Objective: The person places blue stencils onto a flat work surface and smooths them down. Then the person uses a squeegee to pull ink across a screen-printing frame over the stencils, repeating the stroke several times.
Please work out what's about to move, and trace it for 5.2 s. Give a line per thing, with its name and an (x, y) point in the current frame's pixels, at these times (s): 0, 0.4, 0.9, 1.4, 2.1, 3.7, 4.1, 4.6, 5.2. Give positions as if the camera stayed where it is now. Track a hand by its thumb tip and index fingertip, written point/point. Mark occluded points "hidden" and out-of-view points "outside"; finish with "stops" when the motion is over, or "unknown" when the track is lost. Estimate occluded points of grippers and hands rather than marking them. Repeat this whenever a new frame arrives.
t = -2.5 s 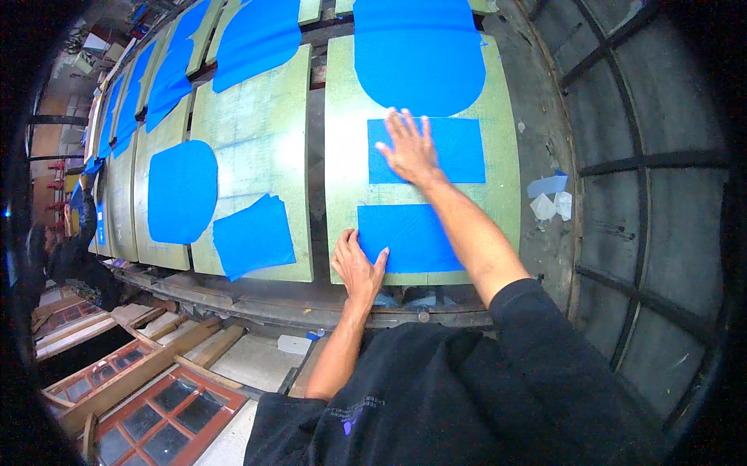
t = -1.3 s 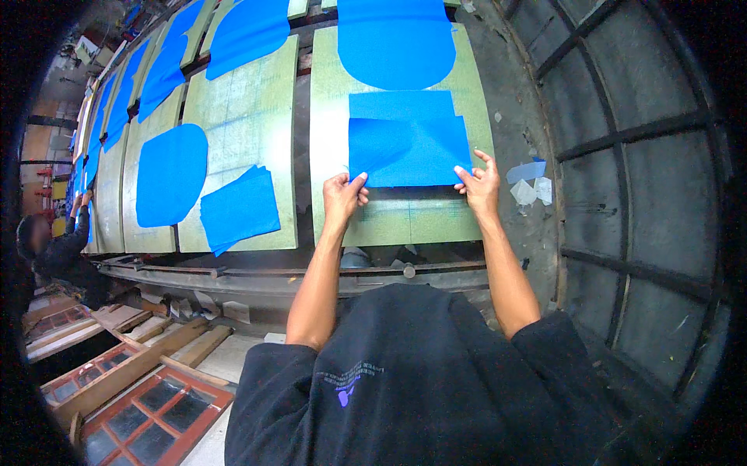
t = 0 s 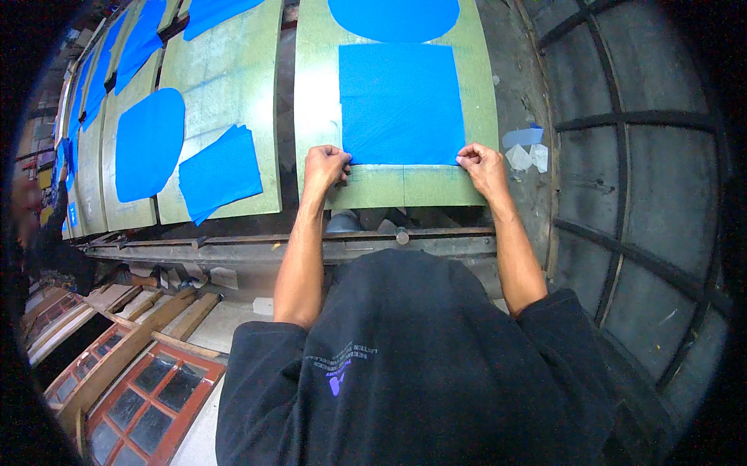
blue rounded fabric piece: hidden hidden hidden hidden hidden (184, 120) (274, 83) (228, 98) (196, 124)
stack of blue rounded fabric pieces: (149, 144) (149, 144) (149, 144) (149, 144) (149, 144) (138, 164) (140, 144) (124, 171) (124, 171)
left hand: (348, 155)/(345, 160) (347, 160)/(343, 166) (347, 161)/(343, 166) (348, 162)/(344, 167) (312, 179)/(306, 181) (168, 181)/(184, 176) (155, 159)/(159, 162) (124, 203)/(126, 206) (178, 165)/(183, 165)
right hand: (459, 157)/(461, 154) (460, 162)/(463, 158) (462, 164)/(467, 156) (461, 162)/(467, 153) (423, 152)/(434, 130) (220, 93)/(231, 89) (341, 106)/(343, 110) (273, 144)/(278, 144) (245, 153)/(266, 141)

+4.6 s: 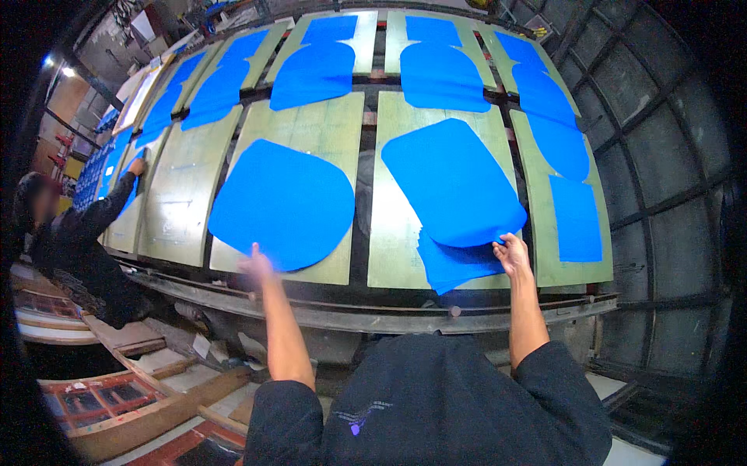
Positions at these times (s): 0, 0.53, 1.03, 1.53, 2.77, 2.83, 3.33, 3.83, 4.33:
blue rounded fabric piece: (453, 182) (442, 193) (457, 101) (455, 79) (443, 123) stops
left hand: (259, 243)/(253, 247) (432, 226)/(435, 228) (413, 38)/(416, 43) (412, 91)/(412, 98) (403, 137)/(401, 141) (403, 138)/(401, 141) (402, 141)/(399, 145) stops
right hand: (503, 235)/(501, 236) (494, 237)/(499, 232) (508, 57)/(504, 54) (494, 110)/(495, 108) (484, 148)/(487, 146) (485, 147)/(487, 145) (485, 150)/(489, 148) stops

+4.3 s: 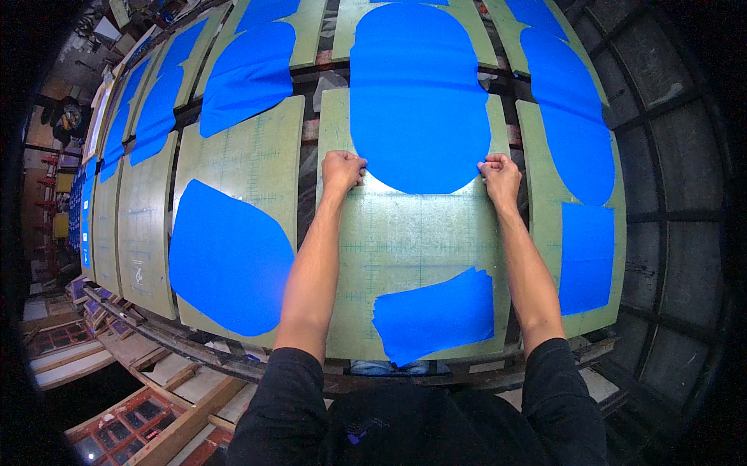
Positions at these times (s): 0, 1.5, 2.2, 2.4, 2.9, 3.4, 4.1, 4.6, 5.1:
stack of blue rectangular fabric pieces: (434, 316) (434, 316) (434, 316) (434, 316) (433, 304) (441, 304) (427, 317) (416, 321) (420, 321)
left hand: (363, 161)/(360, 166) (405, 151)/(395, 133) (458, 168)/(453, 137) (445, 238)/(441, 207) (401, 316)/(388, 285) (411, 310)/(401, 291) (390, 310)/(386, 299) (371, 313)/(359, 297) (377, 314)/(364, 300)
right hand: (480, 164)/(486, 159) (416, 163)/(418, 139) (457, 150)/(459, 127) (457, 219)/(458, 195) (475, 311)/(479, 307) (479, 307)/(487, 305) (475, 318)/(482, 319) (476, 320)/(478, 318) (476, 320)/(485, 311)

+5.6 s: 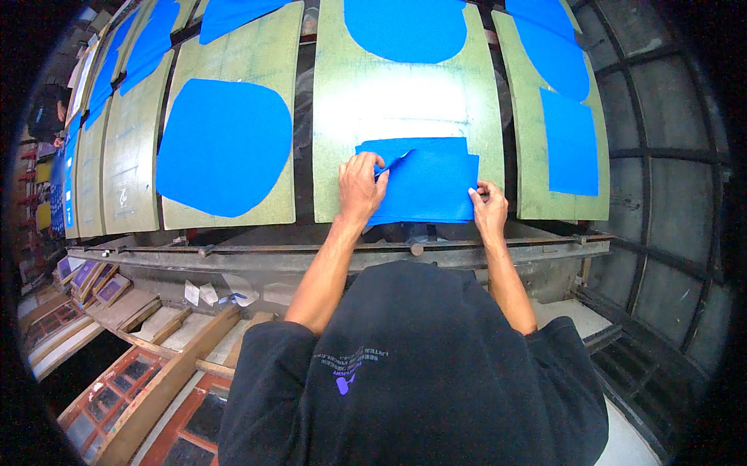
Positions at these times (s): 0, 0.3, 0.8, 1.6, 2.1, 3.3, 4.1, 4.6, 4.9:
blue rectangular fabric piece: (426, 186) (426, 186) (425, 188) (412, 95) stops
left hand: (385, 172)/(380, 159) (389, 161)/(383, 157) (399, 163)/(397, 155) (365, 87)/(366, 96) (361, 104)/(360, 110) (355, 114)/(354, 119) stops
right hand: (472, 190)/(479, 183) (473, 190)/(479, 182) (469, 191)/(485, 178) (453, 76)/(453, 77) (462, 113)/(470, 107) (461, 122)/(464, 117) stops

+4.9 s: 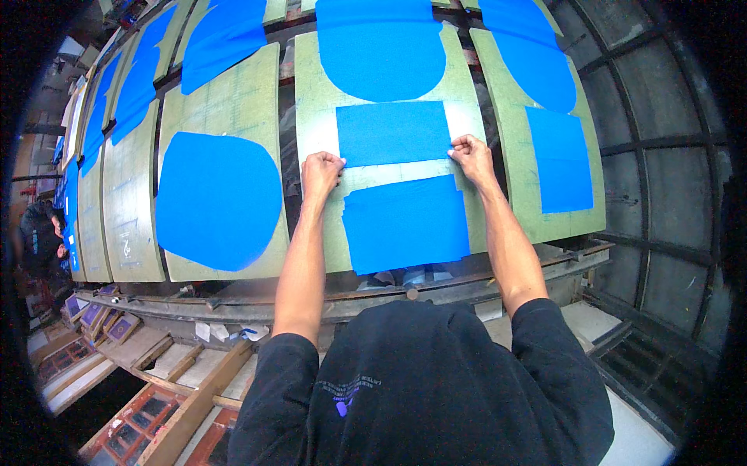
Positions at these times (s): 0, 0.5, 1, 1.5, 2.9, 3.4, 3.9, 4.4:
stack of blue rectangular fabric pieces: (406, 224) (406, 224) (406, 224) (406, 223) (332, 210) (130, 240) (142, 252) (142, 252)
blue rectangular fabric piece: hidden hidden hidden hidden (473, 193) (448, 187) (421, 184) (397, 179)
left hand: (343, 160)/(340, 166) (346, 168)/(340, 174) (357, 228)/(352, 227) (359, 235)/(339, 221) (298, 220)/(292, 208) (141, 255)/(142, 256) (224, 224)/(245, 221) (354, 187)/(353, 191)
right hand: (449, 154)/(453, 145) (447, 149)/(451, 142) (355, 134)/(359, 106) (454, 203)/(460, 183) (492, 211)/(498, 201) (472, 222)/(474, 214) (451, 175)/(448, 164) (448, 171)/(442, 162)

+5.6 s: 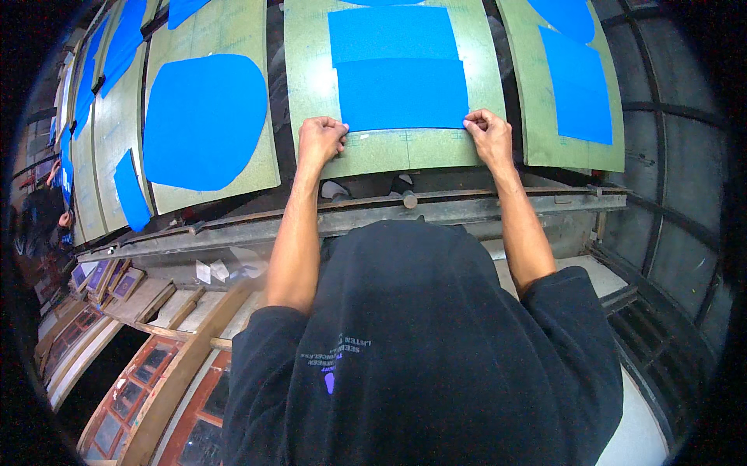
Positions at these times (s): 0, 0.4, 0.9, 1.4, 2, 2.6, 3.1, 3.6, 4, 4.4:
stack of blue rounded fabric pieces: (205, 121) (205, 121) (205, 121) (205, 121) (205, 121) (205, 121) (199, 118) (195, 121) (208, 109) (173, 93)
blue rectangular fabric piece: (403, 94) (403, 92) (402, 93) (401, 92) (386, 94) stops
blue rounded fabric piece: hidden hidden hidden hidden hidden hidden (223, 106) (260, 93) (276, 108) (280, 105)
left hand: (346, 128)/(343, 133) (348, 125)/(344, 132) (348, 126)/(344, 132) (347, 125)/(343, 131) (264, 159)/(263, 164) (168, 174)/(163, 178) (164, 157)/(165, 159) (166, 150)/(162, 151) (175, 134)/(170, 129) (130, 109)/(134, 106)
right hand: (467, 123)/(468, 119) (468, 120)/(470, 115) (469, 120)/(473, 114) (466, 119)/(472, 113) (422, 83)/(439, 54) (305, 102)/(321, 78) (275, 113)/(275, 107) (334, 85)/(360, 74) (336, 150)/(335, 156) (331, 156)/(337, 152)

